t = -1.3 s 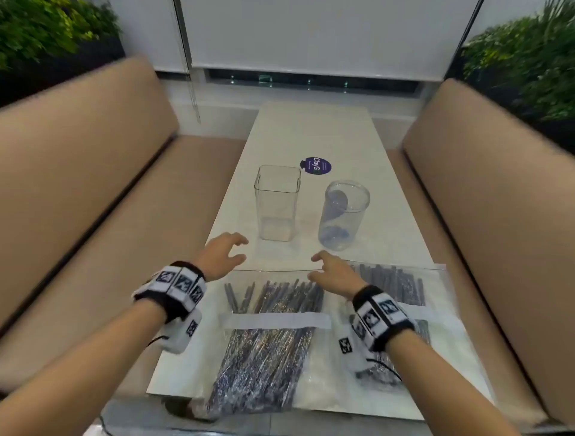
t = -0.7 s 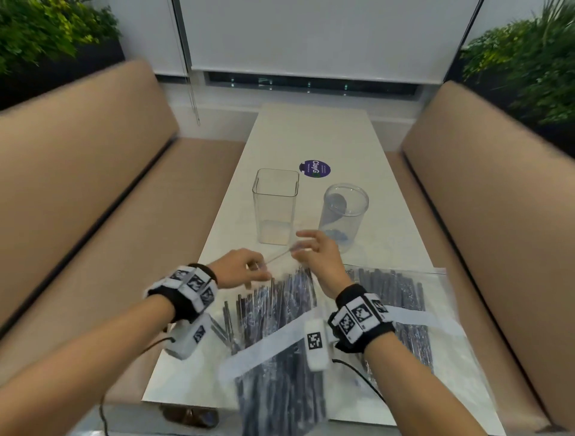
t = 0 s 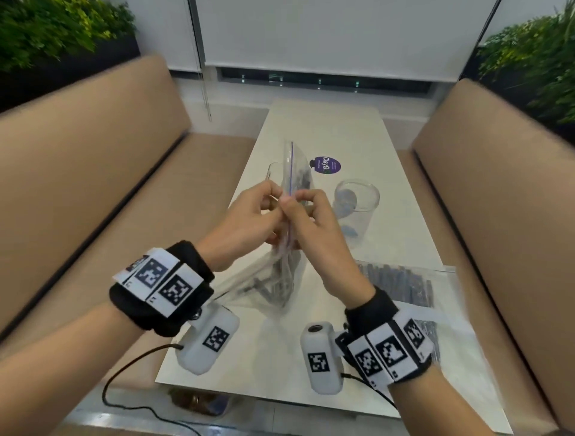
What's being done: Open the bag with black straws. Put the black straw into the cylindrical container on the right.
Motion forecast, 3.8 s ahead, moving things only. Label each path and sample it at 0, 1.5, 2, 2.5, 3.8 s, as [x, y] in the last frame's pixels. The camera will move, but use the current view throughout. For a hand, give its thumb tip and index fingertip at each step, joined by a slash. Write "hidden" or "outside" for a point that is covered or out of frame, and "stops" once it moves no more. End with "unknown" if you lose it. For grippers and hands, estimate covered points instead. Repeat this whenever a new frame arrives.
clear zip bag for black straws: [279, 256] [291, 282] [295, 262] [299, 238] [301, 283]
left hand: [291, 201]/[288, 208] [283, 203]/[300, 199] [266, 213]/[296, 199] [217, 224]/[266, 195] [312, 322]/[278, 228]
right hand: [280, 196]/[286, 197] [314, 184]/[324, 204] [345, 207]/[334, 199] [379, 243]/[362, 233] [324, 254]/[307, 253]

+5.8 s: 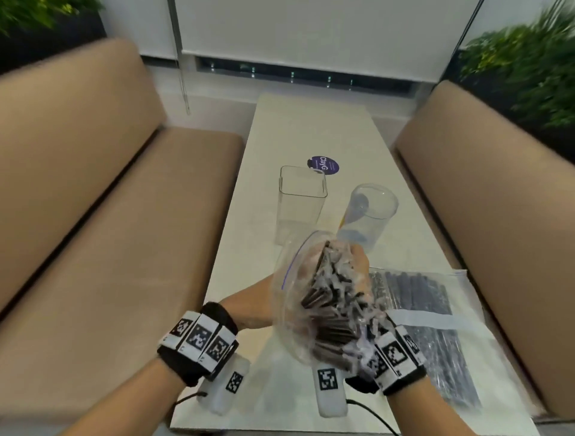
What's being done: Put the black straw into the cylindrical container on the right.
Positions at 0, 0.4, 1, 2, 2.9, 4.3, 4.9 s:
clear zip bag for black straws: [305, 303] [334, 308] [311, 290] [319, 270] [320, 281] [326, 290] [318, 296]
bunch of black straws: hidden hidden [347, 245] [449, 113] [405, 189] hidden hidden
bunch of black straws: hidden hidden hidden hidden hidden [404, 167] [391, 187]

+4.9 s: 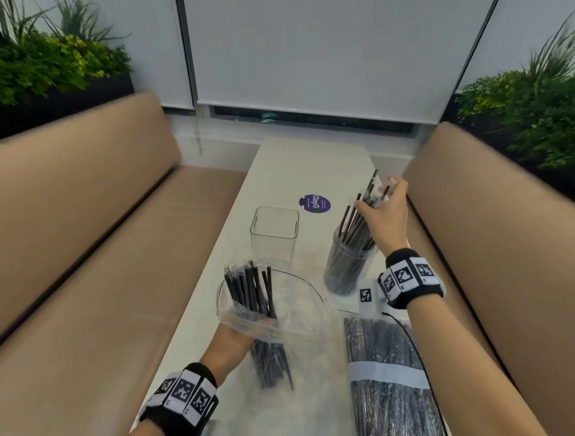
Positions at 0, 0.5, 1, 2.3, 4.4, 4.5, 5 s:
clear zip bag for black straws: [279, 342] [270, 339] [267, 341] [284, 325] [273, 369] stops
bunch of black straws: [361, 229] [360, 242] [348, 240] [356, 244] stops
bunch of black straws: [258, 322] [252, 322] [252, 324] [288, 307] hidden hidden hidden
left hand: [265, 326]/[269, 323] [265, 324]/[260, 317] [262, 329]/[264, 324] [277, 320]/[283, 306] unknown
right hand: [357, 201]/[384, 179] [421, 174]/[427, 169] [340, 206]/[342, 198] [272, 279]/[275, 275] unknown

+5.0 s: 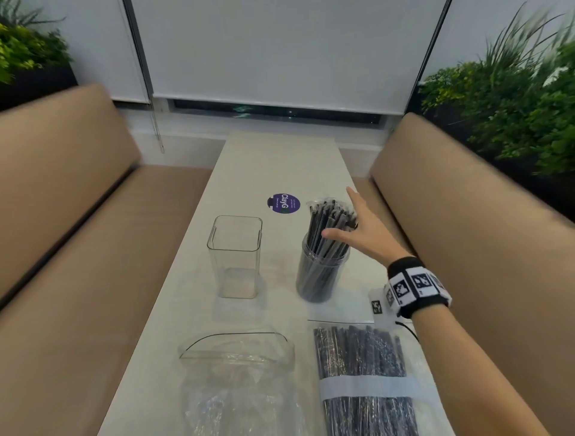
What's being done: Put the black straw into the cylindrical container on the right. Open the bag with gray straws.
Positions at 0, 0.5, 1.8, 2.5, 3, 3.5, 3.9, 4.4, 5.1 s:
clear zip bag for black straws: [238, 387] [238, 387] [238, 387] [238, 387] [245, 394] [252, 402] [366, 351] [363, 362] [351, 400]
clear zip bag for gray straws: [367, 385] [367, 385] [367, 385] [386, 429] [285, 321] [10, 325] [139, 349] [180, 371] outside

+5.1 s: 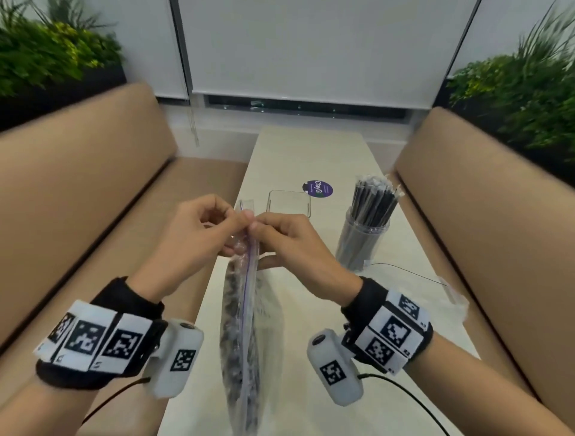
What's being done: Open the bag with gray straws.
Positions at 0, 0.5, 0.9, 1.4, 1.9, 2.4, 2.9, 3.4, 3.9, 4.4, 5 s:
clear zip bag for gray straws: [247, 328] [258, 328] [235, 322] [269, 323] [267, 325] [264, 313] [264, 314] [271, 285] [270, 285] [283, 323] [287, 340]
left hand: [251, 211]/[239, 225] [258, 218]/[261, 226] [257, 223]/[253, 228] [260, 225]/[254, 235] [248, 234]/[267, 234] [264, 240]/[260, 227] [256, 248]/[265, 220] [252, 256]/[239, 225] [250, 300]/[254, 231] [256, 336]/[248, 268] [269, 349]/[268, 288]
right hand: [252, 224]/[240, 242] [261, 223]/[247, 229] [257, 219]/[254, 223] [266, 221]/[259, 231] [273, 220]/[265, 235] [256, 237]/[262, 238] [278, 241]/[282, 233] [309, 278]/[299, 283] [300, 300]/[288, 286] [331, 301]/[314, 299] [339, 336]/[302, 306]

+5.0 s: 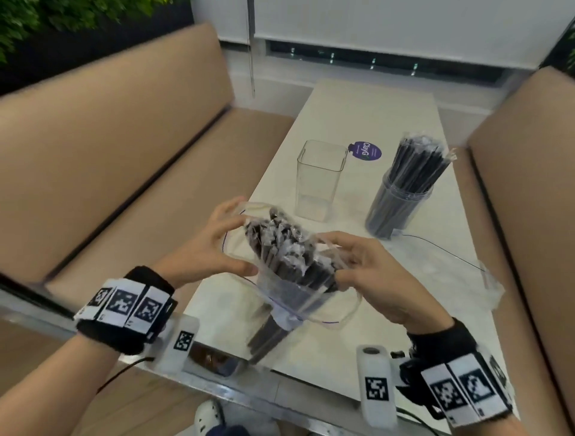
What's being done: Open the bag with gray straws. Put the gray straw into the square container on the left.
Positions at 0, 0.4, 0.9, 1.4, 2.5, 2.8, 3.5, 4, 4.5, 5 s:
clear zip bag for gray straws: [289, 279] [266, 238] [254, 254] [258, 210] [278, 211] [276, 219] [265, 205] [251, 221] [259, 216] [261, 243]
bunch of gray straws: hidden hidden hidden hidden [334, 154] [313, 157] outside [329, 160] [306, 140] [306, 140]
bunch of gray straws: hidden hidden hidden hidden hidden hidden hidden hidden [276, 192] [296, 202]
left hand: [264, 276]/[275, 223] [257, 249]/[246, 211] [235, 272]/[263, 216] [266, 216]/[244, 168] [281, 216]/[273, 160] [278, 208]/[278, 166] [263, 202]/[259, 159] [249, 217]/[242, 173] [259, 210]/[255, 178] [259, 240]/[253, 186]
right hand: [337, 283]/[305, 246] [312, 203]/[303, 217] [286, 230]/[271, 233] [299, 202]/[305, 167] [326, 123]/[326, 123] [287, 139]/[298, 138] outside [326, 116]/[359, 117] [257, 179]/[272, 168] [300, 168]/[298, 172]

